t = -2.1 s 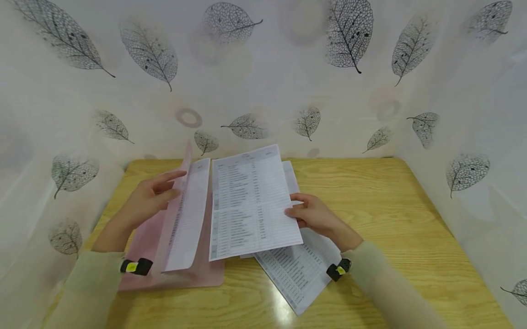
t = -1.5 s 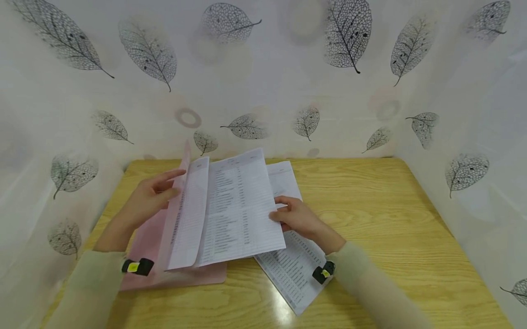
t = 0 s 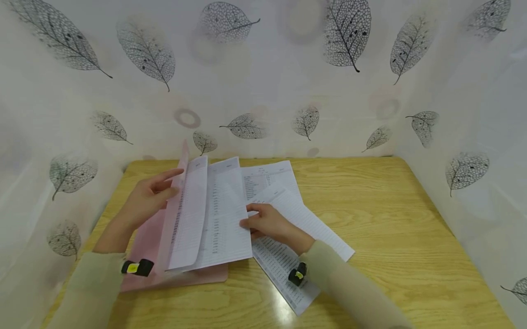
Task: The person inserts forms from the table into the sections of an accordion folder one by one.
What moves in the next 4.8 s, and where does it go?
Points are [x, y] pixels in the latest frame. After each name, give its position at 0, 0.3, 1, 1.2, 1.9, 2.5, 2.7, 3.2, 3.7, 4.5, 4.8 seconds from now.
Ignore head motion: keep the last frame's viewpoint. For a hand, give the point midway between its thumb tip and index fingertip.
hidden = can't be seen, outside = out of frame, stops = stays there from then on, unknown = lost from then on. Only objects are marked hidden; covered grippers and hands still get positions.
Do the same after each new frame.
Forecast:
right hand: [238, 220] [234, 221] [224, 224] [220, 225] [214, 227] [211, 228] [209, 228] [207, 231] [206, 230] [238, 213] [262, 210]

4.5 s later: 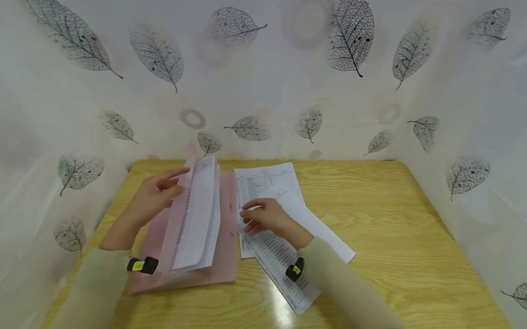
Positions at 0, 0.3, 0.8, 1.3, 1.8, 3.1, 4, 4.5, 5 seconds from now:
printed white form: [287, 253] [287, 253] [287, 253] [287, 253] [287, 253] [293, 244] [292, 234] [289, 209] [282, 204]
right hand: [241, 213] [264, 211] [304, 209] [329, 215] [328, 219] [327, 228] [321, 226] [320, 222] [313, 219]

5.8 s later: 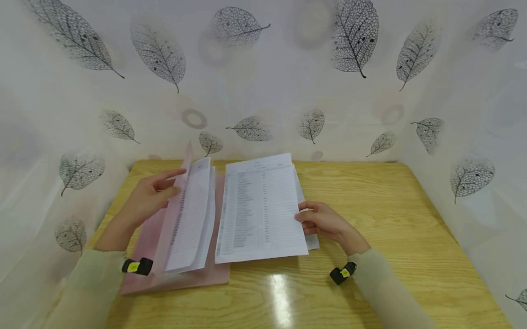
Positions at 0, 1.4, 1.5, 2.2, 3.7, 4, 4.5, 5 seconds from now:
printed white form: [262, 208] [260, 199] [260, 199] [258, 199] [240, 218] [233, 217] [225, 218] [221, 221]
right hand: [295, 216] [293, 211] [293, 210] [291, 208] [272, 221] [265, 222] [256, 221] [245, 224]

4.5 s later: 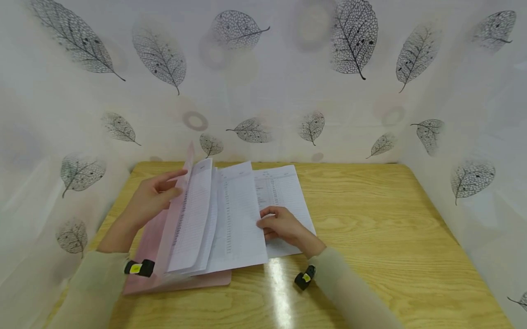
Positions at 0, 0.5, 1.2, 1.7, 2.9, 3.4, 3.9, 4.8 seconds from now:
printed white form: [226, 219] [222, 222] [222, 221] [221, 222] [219, 225] stops
right hand: [257, 222] [245, 225] [238, 226] [231, 227] [222, 231] stops

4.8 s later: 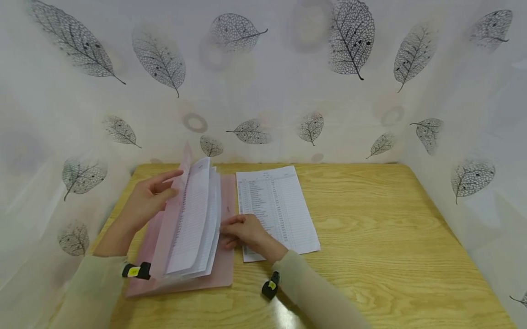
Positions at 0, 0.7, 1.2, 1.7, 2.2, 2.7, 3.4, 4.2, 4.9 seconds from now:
right hand: [219, 229] [254, 216] [286, 211] [305, 209] [314, 214] [310, 223] [310, 224] [307, 229] [312, 226]

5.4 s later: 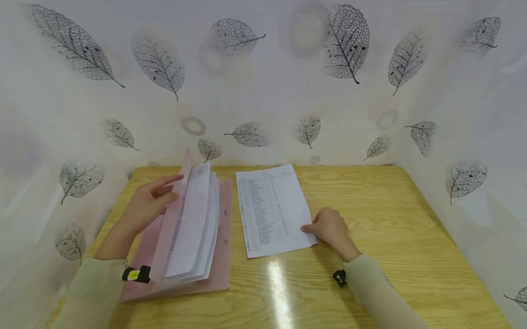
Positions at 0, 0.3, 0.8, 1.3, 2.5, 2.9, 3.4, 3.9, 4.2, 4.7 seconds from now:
printed white form: [273, 210] [274, 212] [272, 215] [268, 218] [274, 202] [267, 204] [258, 207] stops
right hand: [309, 231] [310, 225] [305, 221] [297, 225] [305, 213] [297, 214] [289, 215] stops

